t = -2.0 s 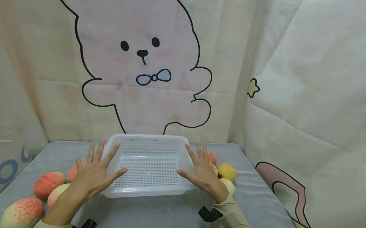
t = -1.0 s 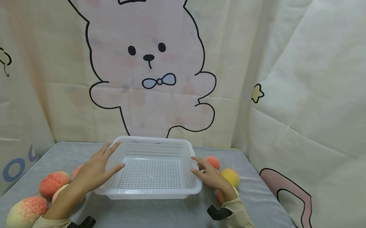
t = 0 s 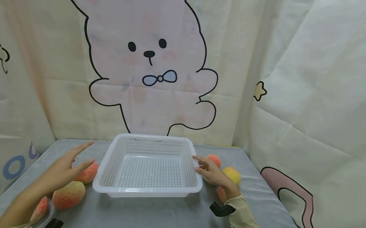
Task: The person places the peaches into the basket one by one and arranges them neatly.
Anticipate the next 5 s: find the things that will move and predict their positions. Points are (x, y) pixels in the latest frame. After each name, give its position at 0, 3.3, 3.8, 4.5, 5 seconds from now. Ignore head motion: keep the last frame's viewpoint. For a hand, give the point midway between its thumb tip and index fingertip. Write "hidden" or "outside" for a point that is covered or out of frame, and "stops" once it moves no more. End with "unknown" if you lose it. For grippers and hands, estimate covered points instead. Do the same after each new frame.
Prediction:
pale yellow and pink peach: (38, 210) hidden hidden (68, 163) (84, 152)

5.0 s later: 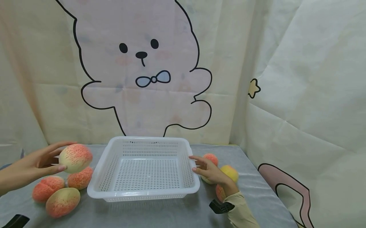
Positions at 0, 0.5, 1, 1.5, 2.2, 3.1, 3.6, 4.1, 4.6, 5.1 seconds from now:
pale yellow and pink peach: (75, 158) (100, 147) (118, 143) (122, 142) (128, 142) (131, 146) (131, 149) (132, 153) (130, 157) (128, 158)
left hand: (73, 155) (98, 144) (117, 141) (123, 140) (130, 141) (133, 145) (133, 149) (134, 152) (132, 156) (130, 157)

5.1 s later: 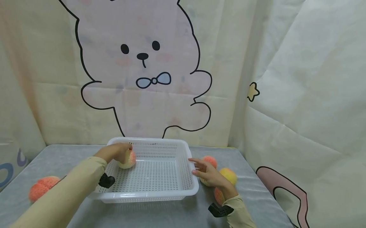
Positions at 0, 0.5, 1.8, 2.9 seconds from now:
left hand: (129, 158) (132, 149) (120, 140) (99, 142)

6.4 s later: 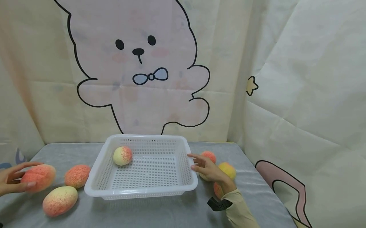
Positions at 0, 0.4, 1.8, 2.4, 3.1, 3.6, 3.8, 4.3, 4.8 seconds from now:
red-pink creased peach: hidden (43, 172) (85, 145) (101, 142) (115, 141) (129, 143) (133, 144) (140, 146) (141, 148)

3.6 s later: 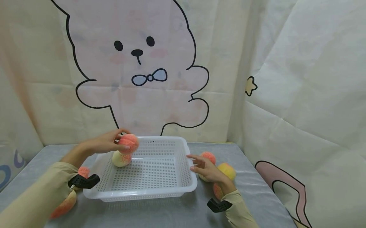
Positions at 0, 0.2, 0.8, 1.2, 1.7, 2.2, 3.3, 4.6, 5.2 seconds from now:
red-pink creased peach: (128, 144) (132, 145) (139, 147) (140, 149) (141, 151) (141, 154) (141, 160) stops
left hand: (132, 143) (136, 144) (142, 146) (143, 148) (145, 151) (145, 153) (143, 147) (115, 139) (86, 146)

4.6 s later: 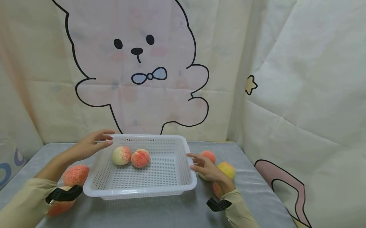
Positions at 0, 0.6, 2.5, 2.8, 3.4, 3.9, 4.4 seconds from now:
pale yellow and pink peach: (61, 205) (61, 205) hidden (61, 200) (57, 199) (50, 191) (68, 166)
left hand: (115, 138) (85, 145) unknown

